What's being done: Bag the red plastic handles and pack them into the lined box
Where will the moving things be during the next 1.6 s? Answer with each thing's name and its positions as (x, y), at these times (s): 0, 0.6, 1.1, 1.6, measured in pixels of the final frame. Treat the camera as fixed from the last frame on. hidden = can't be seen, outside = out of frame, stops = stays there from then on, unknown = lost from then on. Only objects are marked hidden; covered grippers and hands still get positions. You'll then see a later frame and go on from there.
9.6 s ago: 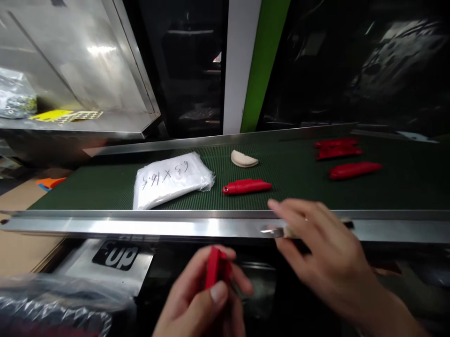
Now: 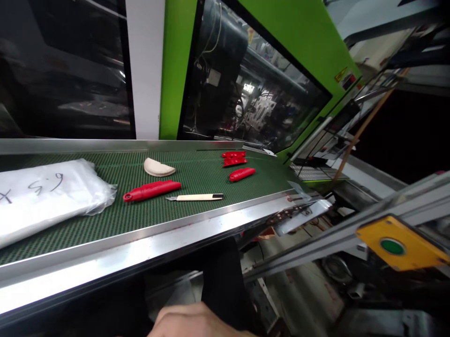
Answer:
small clear plastic bag: hidden (298, 188) (218, 301) outside

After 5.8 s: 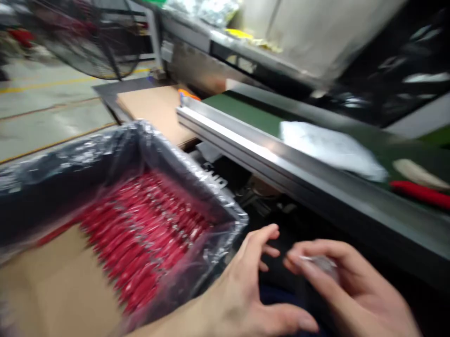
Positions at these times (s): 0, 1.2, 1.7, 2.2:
red plastic handle: (423, 194) (423, 194) (416, 174) outside

